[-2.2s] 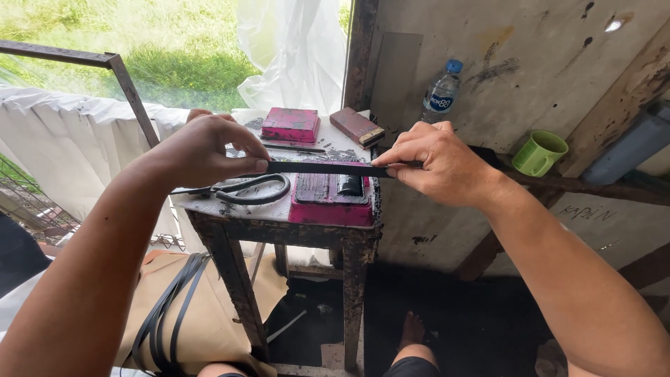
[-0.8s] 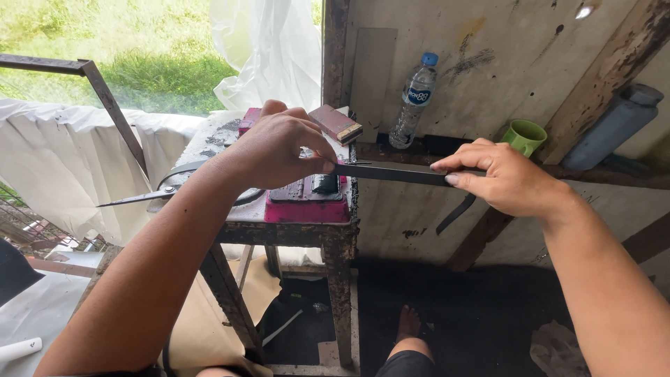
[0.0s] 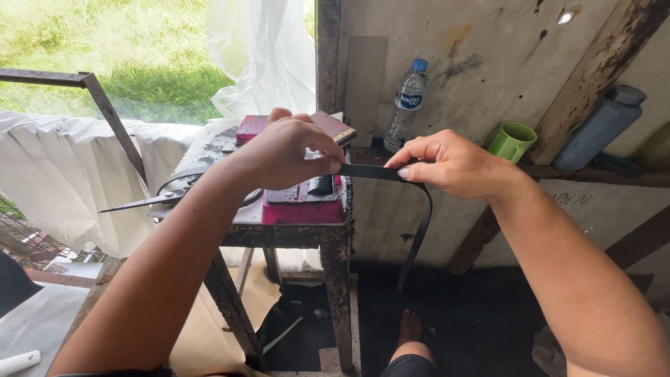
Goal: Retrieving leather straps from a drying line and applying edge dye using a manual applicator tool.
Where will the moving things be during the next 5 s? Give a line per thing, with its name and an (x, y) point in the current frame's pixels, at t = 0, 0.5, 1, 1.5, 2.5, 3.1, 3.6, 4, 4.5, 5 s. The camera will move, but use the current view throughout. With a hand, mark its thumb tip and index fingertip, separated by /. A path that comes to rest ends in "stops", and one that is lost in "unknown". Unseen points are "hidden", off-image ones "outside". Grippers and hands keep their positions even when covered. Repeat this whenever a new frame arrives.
black leather strap: (372, 172) (308, 170) (328, 173) (369, 174) (390, 168) (377, 165) (358, 165) (356, 158) (371, 166) (332, 169)
left hand: (341, 168)/(339, 164) (254, 174)/(252, 167) (270, 177)/(271, 171) (318, 176)/(316, 172) (336, 162)/(336, 159) (301, 151)/(300, 144) (266, 144)/(268, 136) (279, 149)/(279, 142) (332, 159)/(333, 154) (269, 172)/(271, 164)
right hand: (406, 176)/(388, 172) (377, 170)/(362, 166) (392, 170)/(376, 168) (434, 171)/(422, 169) (433, 165)/(411, 166) (434, 174)/(413, 174) (417, 183)/(396, 176) (418, 165)/(395, 171) (397, 156)/(374, 159) (374, 169)/(361, 167)

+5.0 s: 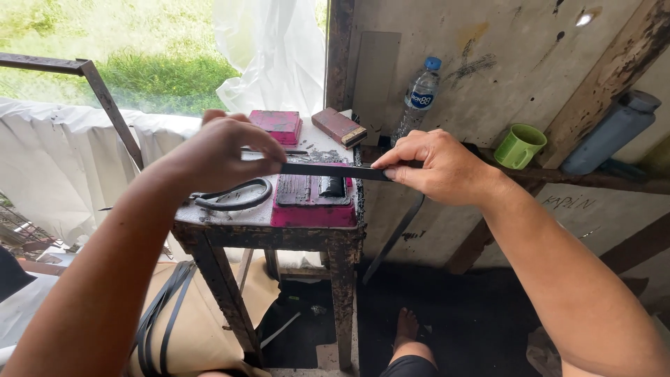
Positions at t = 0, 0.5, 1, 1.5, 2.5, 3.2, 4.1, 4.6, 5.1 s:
black leather strap: (345, 172) (326, 175) (366, 174) (404, 177) (386, 178) (340, 174) (406, 175) (419, 175) (418, 175)
left hand: (281, 173)/(282, 165) (257, 173)/(261, 167) (299, 174)/(302, 168) (341, 175)/(340, 169) (351, 172)/(349, 167) (258, 172)/(262, 166) (336, 174)/(335, 169) (351, 168)/(351, 164) (362, 165)/(362, 161)
right hand: (389, 172)/(376, 170) (378, 174)/(365, 172) (417, 173)/(406, 171) (451, 175)/(442, 173) (409, 176)/(395, 173) (379, 172)/(368, 172) (446, 173)/(440, 171) (457, 176)/(446, 175) (425, 164)/(409, 165)

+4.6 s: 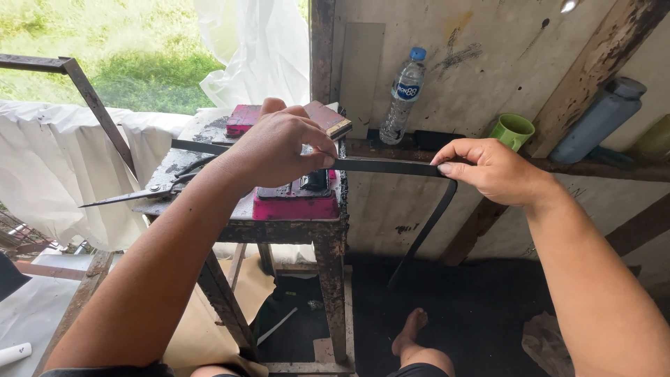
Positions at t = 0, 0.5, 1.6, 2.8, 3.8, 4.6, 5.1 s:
black leather strap: (403, 168) (402, 167) (360, 167) (428, 160) (363, 160) (396, 162) (422, 165)
left hand: (334, 162)/(335, 157) (345, 158)/(345, 155) (275, 168)/(275, 164) (348, 153)/(346, 150) (251, 167)/(254, 161) (280, 163)/(284, 162) (301, 164)/(301, 162)
right hand: (443, 168)/(432, 167) (409, 156)/(394, 157) (386, 164)/(377, 162) (443, 150)/(430, 156) (384, 157)/(374, 155) (413, 159)/(404, 156) (442, 164)/(435, 159)

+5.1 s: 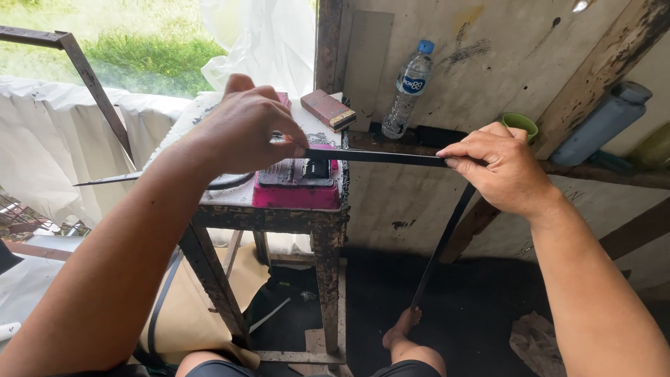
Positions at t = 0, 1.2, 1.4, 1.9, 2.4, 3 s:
black leather strap: (429, 161) (513, 140) (516, 122) (495, 108) (490, 108) (521, 108)
left hand: (307, 154)/(306, 152) (357, 155)/(367, 145) (351, 142)/(357, 142) (329, 135)/(332, 139) (331, 143)/(332, 145) (346, 124)/(355, 118)
right hand: (448, 161)/(441, 156) (534, 137)/(529, 131) (537, 119)/(535, 114) (512, 107)/(508, 100) (509, 106)/(504, 101) (539, 111)/(528, 103)

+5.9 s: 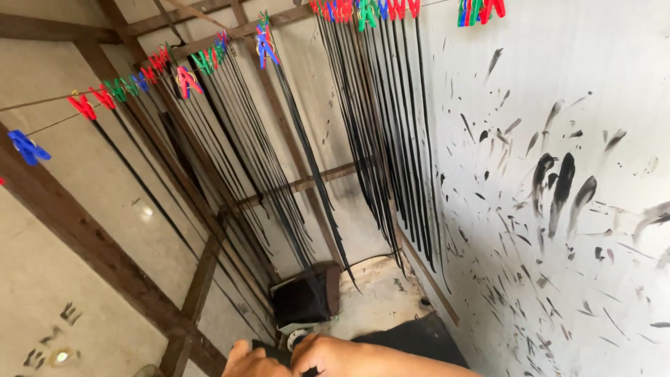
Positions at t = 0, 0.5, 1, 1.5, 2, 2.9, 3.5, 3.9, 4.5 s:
black leather strap: (310, 372) (321, 297) (356, 211) (381, 144) (381, 134) (388, 121) (400, 108) stops
left hand: outside (307, 278)/(303, 258) (330, 199)/(330, 187) (339, 73)/(341, 55) (378, 27)/outside (366, 21)/outside (338, 5)/(357, 4) (338, 4)/(360, 4) (348, 4)/outside
right hand: outside (314, 280)/(312, 278) (353, 168)/(352, 166) (374, 107)/(373, 107) (378, 99)/(377, 97) (382, 80)/(382, 74) (389, 57)/(388, 48) (388, 50)/(387, 43) (388, 47)/(388, 40)

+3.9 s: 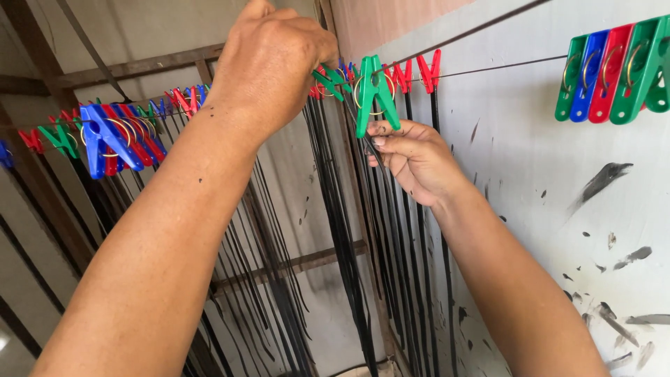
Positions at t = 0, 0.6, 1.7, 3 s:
black leather strap: (398, 241) (400, 240) (362, 243) (365, 249)
left hand: (287, 66)/(327, 69) (304, 67)/(346, 56) (327, 66)/(328, 63) (325, 65)/(323, 55)
right hand: (375, 145)/(374, 134) (376, 140)/(377, 130) (377, 201)/(350, 216) (390, 271)/(365, 285)

